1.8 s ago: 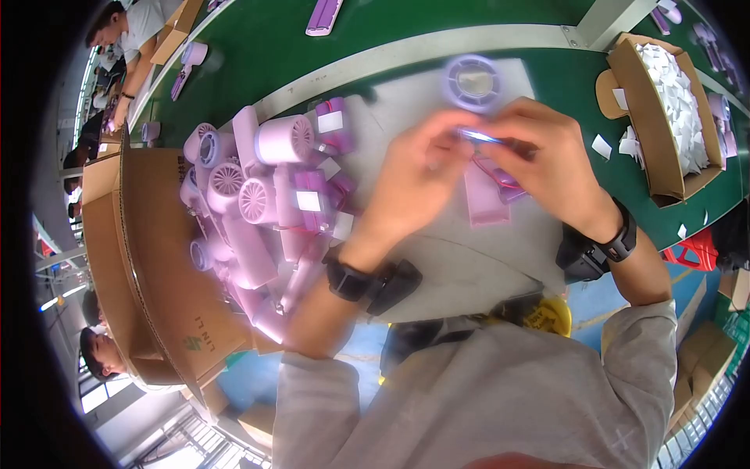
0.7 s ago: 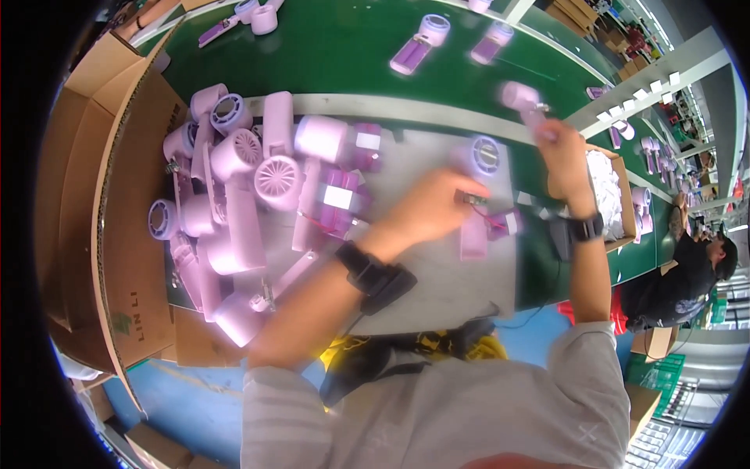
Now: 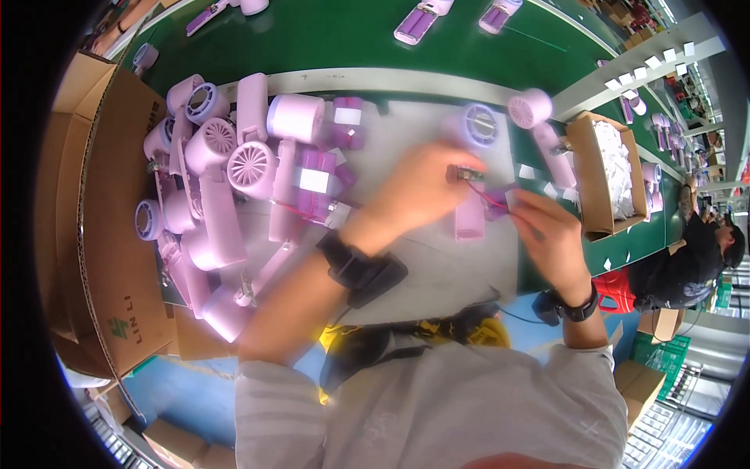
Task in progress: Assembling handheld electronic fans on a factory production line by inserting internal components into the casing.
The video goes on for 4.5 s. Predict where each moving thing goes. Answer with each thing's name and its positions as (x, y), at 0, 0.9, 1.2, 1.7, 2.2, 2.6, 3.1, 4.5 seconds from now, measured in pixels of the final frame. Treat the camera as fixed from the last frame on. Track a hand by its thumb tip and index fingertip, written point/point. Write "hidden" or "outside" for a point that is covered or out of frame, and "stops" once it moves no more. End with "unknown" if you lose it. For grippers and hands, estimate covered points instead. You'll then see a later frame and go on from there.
purple battery pack with wires: (502, 202) (500, 203) (511, 229) (510, 224) (480, 218) (473, 215) (469, 207) (472, 215)
left hand: (458, 185)/(479, 168) (464, 189)/(482, 168) (467, 190)/(483, 168) (470, 186)/(481, 165) (469, 183)/(483, 167) (467, 181)/(484, 168) (468, 181)/(483, 163) (468, 201)/(478, 167)
right hand: (517, 220)/(516, 207) (501, 227)/(495, 189) (510, 239)/(496, 194) (513, 265)/(499, 185) (489, 249)/(481, 190) (480, 246)/(478, 197) (479, 239)/(484, 207) (470, 187)/(475, 177)

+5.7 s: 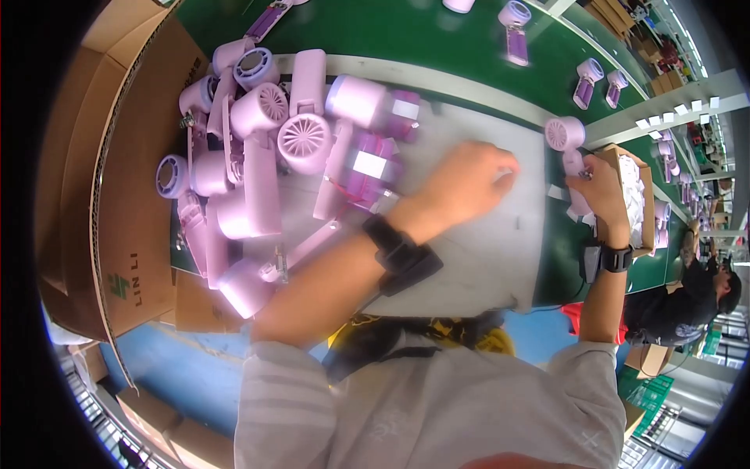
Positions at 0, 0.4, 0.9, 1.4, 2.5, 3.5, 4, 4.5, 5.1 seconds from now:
pink handheld fan casing with lavender ring: (572, 162) (514, 173) (499, 201) (505, 187) (506, 165) (502, 164) (504, 166) stops
purple battery pack with wires: (403, 115) (403, 115) (405, 116) (519, 118) (512, 197) (504, 195) (525, 191) stops
left hand: (509, 178)/(513, 167) (523, 159)/(509, 137) (508, 168)/(506, 150) (504, 196)/(513, 160) (476, 182)/(482, 169) (470, 182)/(489, 172) (462, 178)/(483, 172) (471, 184)/(486, 173) (480, 177)/(481, 169)
right hand: (573, 174)/(581, 160) (518, 199)/(524, 177) (429, 133)/(418, 111) (568, 72)/(551, 77) (490, 188)/(495, 174) (489, 189)/(489, 173) (501, 177)/(504, 165) (492, 191)/(491, 179) (494, 185)/(492, 176)

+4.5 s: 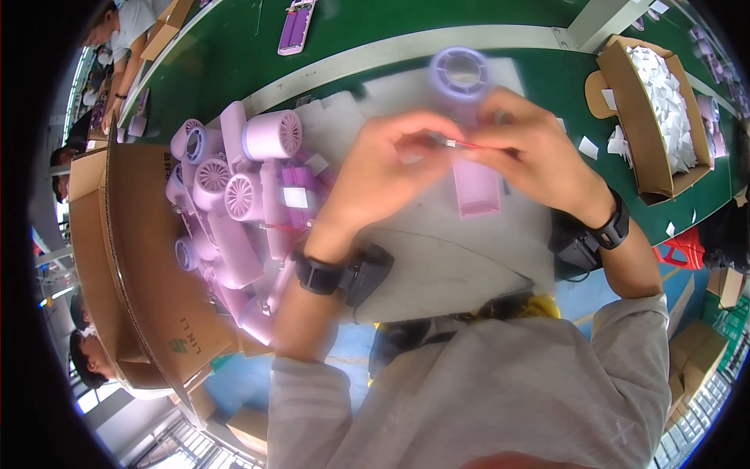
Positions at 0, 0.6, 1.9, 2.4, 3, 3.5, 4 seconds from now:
purple battery pack with wires: (512, 154) (512, 152) (513, 149) (508, 137) (509, 134) (506, 135) (515, 141)
left hand: (444, 159)/(458, 140) (453, 147)/(453, 136) (449, 151)/(448, 118) (444, 151)/(463, 113) (440, 147)/(445, 118) (446, 150)/(453, 123) (450, 150)/(457, 120)
right hand: (474, 158)/(468, 144) (474, 150)/(467, 141) (481, 151)/(472, 143) (479, 145)/(475, 117) (471, 145)/(465, 105) (472, 143)/(465, 108) (476, 130)/(477, 107)

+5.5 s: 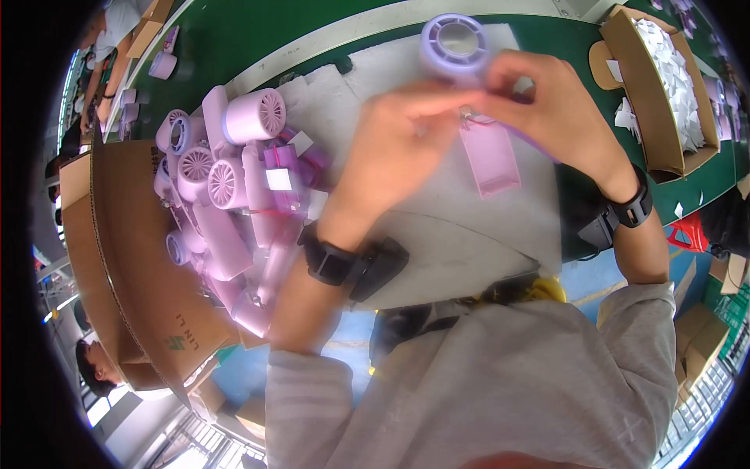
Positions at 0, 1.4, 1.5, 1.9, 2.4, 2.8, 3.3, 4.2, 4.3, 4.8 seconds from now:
pink handheld fan casing with lavender ring: (472, 106) (446, 102) (445, 102) (450, 106) (445, 99) (443, 98) (447, 101) (459, 97) stops
purple battery pack with wires: (530, 131) (504, 113) (504, 113) (501, 112) (502, 112) (501, 112) (502, 113) (522, 133) stops
left hand: (450, 117)/(475, 94) (434, 105)/(450, 78) (433, 107)/(446, 78) (438, 108)/(455, 88) (436, 101)/(452, 84) (436, 100)/(449, 82) (438, 101)/(449, 76) (451, 106)/(461, 82) stops
right hand: (485, 100)/(497, 91) (530, 130)/(534, 123) (530, 130)/(536, 123) (522, 136)/(529, 133) (529, 122)/(539, 122) (521, 121)/(531, 119) (529, 117)/(536, 113) (637, 18)/(624, 11) (649, 14)/(634, 2) (482, 92)/(465, 74)

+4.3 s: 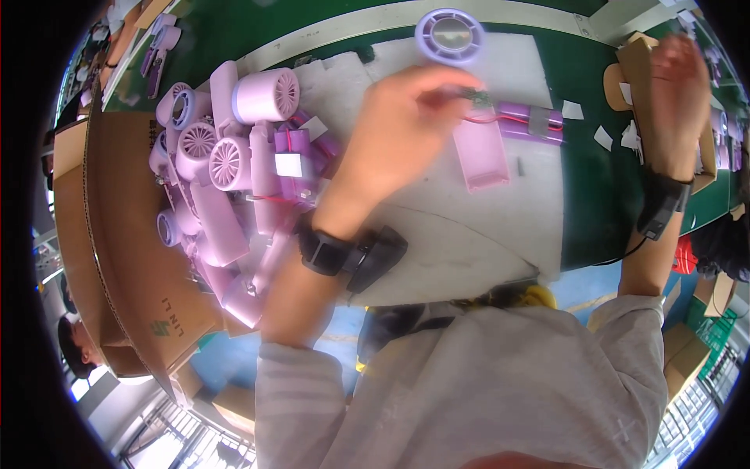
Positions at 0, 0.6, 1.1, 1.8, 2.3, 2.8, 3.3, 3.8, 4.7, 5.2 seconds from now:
purple battery pack with wires: (530, 123) (530, 123) (530, 123) (530, 123) (530, 123) (530, 123) (530, 123) (530, 123) (530, 123) (530, 157)
left hand: (461, 109)/(473, 86) (463, 109)/(473, 85) (458, 113)/(476, 91) (460, 118)/(481, 99) (461, 122)/(481, 100) (462, 122)/(481, 100) (461, 123)/(483, 101) (465, 124)/(485, 102) (447, 111)/(464, 90) (449, 119)/(465, 86)
right hand: (662, 42)/(649, 28) (496, 98)/(480, 78) (498, 103)/(483, 81) (499, 112)/(481, 84) (501, 115)/(484, 86) (502, 116)/(484, 87) (504, 117)/(486, 88) (504, 117)/(485, 92) (501, 123)/(483, 89) (525, 165)/(483, 95)

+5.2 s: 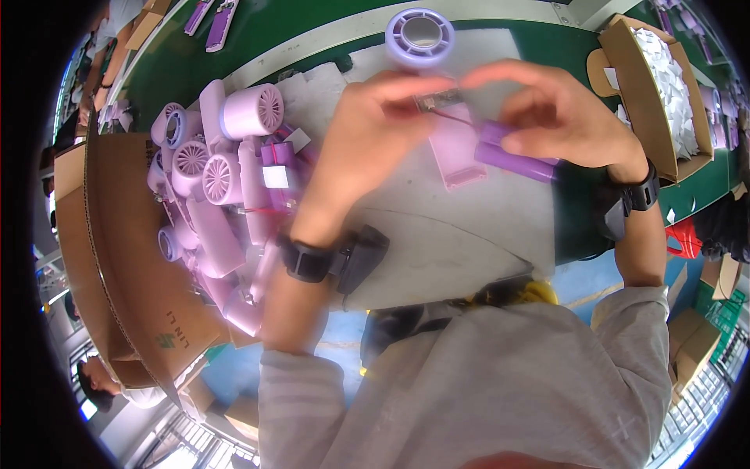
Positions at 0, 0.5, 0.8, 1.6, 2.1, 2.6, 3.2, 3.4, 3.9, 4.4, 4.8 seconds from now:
pink handheld fan casing with lavender ring: (442, 102) (441, 97) (442, 92) (441, 96) (442, 95) (441, 96) (444, 94) (442, 93) (442, 94) (447, 89) (456, 90)
purple battery pack with wires: (517, 151) (511, 142) (511, 144) (462, 152) (486, 156) (464, 150) (467, 144) (465, 141) (467, 141) (469, 136) (478, 139)
left hand: (435, 119)/(449, 85) (440, 116)/(445, 83) (441, 117)/(446, 82) (439, 111)/(451, 83) (440, 112)/(452, 81) (435, 108)/(455, 81) (434, 106)/(451, 85) (436, 102)/(455, 78) (446, 115)/(452, 86) (460, 133)/(453, 88) (470, 129)/(464, 84)
right hand: (513, 160)/(467, 93) (546, 207)/(464, 101) (539, 199)/(475, 108) (484, 189)/(457, 120) (508, 202)/(493, 134) (482, 184)/(463, 123) (490, 177)/(473, 134) (485, 176)/(476, 138) (490, 175)/(478, 129) (486, 163)/(456, 98) (500, 173)/(465, 111)

